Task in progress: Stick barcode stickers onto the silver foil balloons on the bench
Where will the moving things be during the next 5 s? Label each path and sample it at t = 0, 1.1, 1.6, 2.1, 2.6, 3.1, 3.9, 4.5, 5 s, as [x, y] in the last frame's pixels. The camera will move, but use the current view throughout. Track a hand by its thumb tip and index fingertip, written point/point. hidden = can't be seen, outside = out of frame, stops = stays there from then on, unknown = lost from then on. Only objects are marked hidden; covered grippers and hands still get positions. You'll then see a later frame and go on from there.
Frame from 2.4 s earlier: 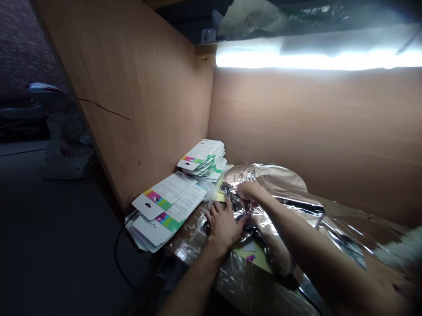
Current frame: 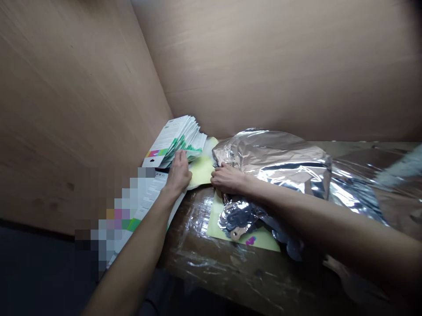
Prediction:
curled yellow backing sheet: [202, 167] [206, 167] [207, 166] [215, 163] [209, 158] [205, 164] [205, 164] [212, 156] [208, 160]
stack of silver foil balloons: [270, 174] [270, 171] [264, 170] [270, 169] [261, 170] [263, 178] [275, 183] [268, 177] [268, 177]
left hand: [185, 170]/[187, 151] [191, 173]/[192, 155] [189, 174]/[188, 151] [190, 175]/[189, 152] [187, 175]/[190, 153] [189, 171]/[189, 152] [189, 165]/[187, 149] [209, 154]/[206, 150] [190, 232]/[180, 196]
right hand: [216, 183]/[218, 185] [222, 178]/[220, 176] [220, 176]/[225, 175] [226, 171]/[225, 162] [215, 163]/[220, 166] [215, 185]/[219, 185] [213, 185]/[207, 182] [203, 186]/[197, 181] unknown

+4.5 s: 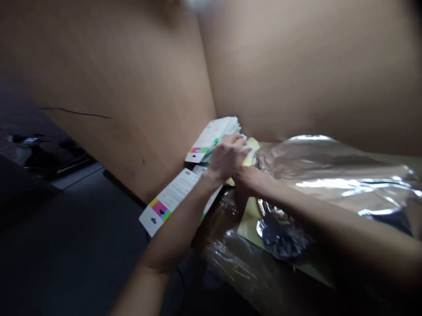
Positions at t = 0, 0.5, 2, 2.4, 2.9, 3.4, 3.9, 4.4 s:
stack of silver foil balloons: [316, 180] [316, 180] [327, 202] [325, 195] stops
left hand: [249, 151]/[246, 147] [227, 217]/[221, 183] outside/[263, 257] outside unknown

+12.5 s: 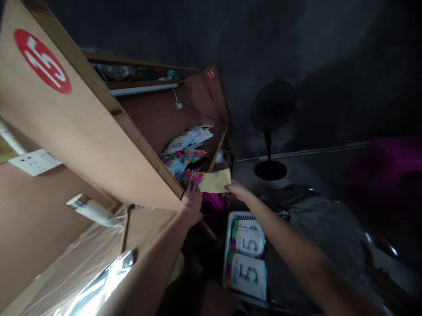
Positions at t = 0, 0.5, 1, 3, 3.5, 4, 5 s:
yellow barcode sticker sheet: [215, 181] [224, 186] [247, 233] hidden hidden outside outside
small barcode sticker: hidden [213, 176] [226, 213] hidden hidden outside hidden
left hand: [203, 201]/[204, 191] [200, 202]/[202, 192] [209, 234]/[207, 218] outside outside unknown
right hand: [222, 182]/[221, 186] [237, 197]/[235, 193] [280, 245]/[280, 244] unknown

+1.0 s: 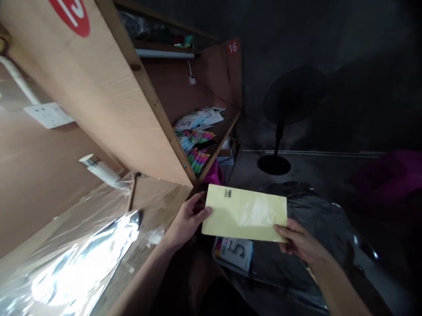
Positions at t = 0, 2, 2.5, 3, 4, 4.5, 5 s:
yellow barcode sticker sheet: [245, 213] hidden hidden outside outside outside outside
small barcode sticker: [228, 193] hidden hidden outside hidden hidden outside
left hand: [211, 207]/[210, 194] outside outside unknown

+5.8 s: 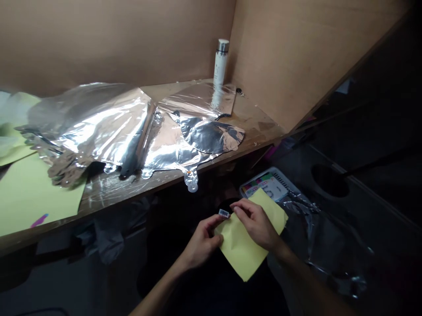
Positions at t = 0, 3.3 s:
left hand: [222, 240]/[230, 216] [177, 159]/[180, 160]

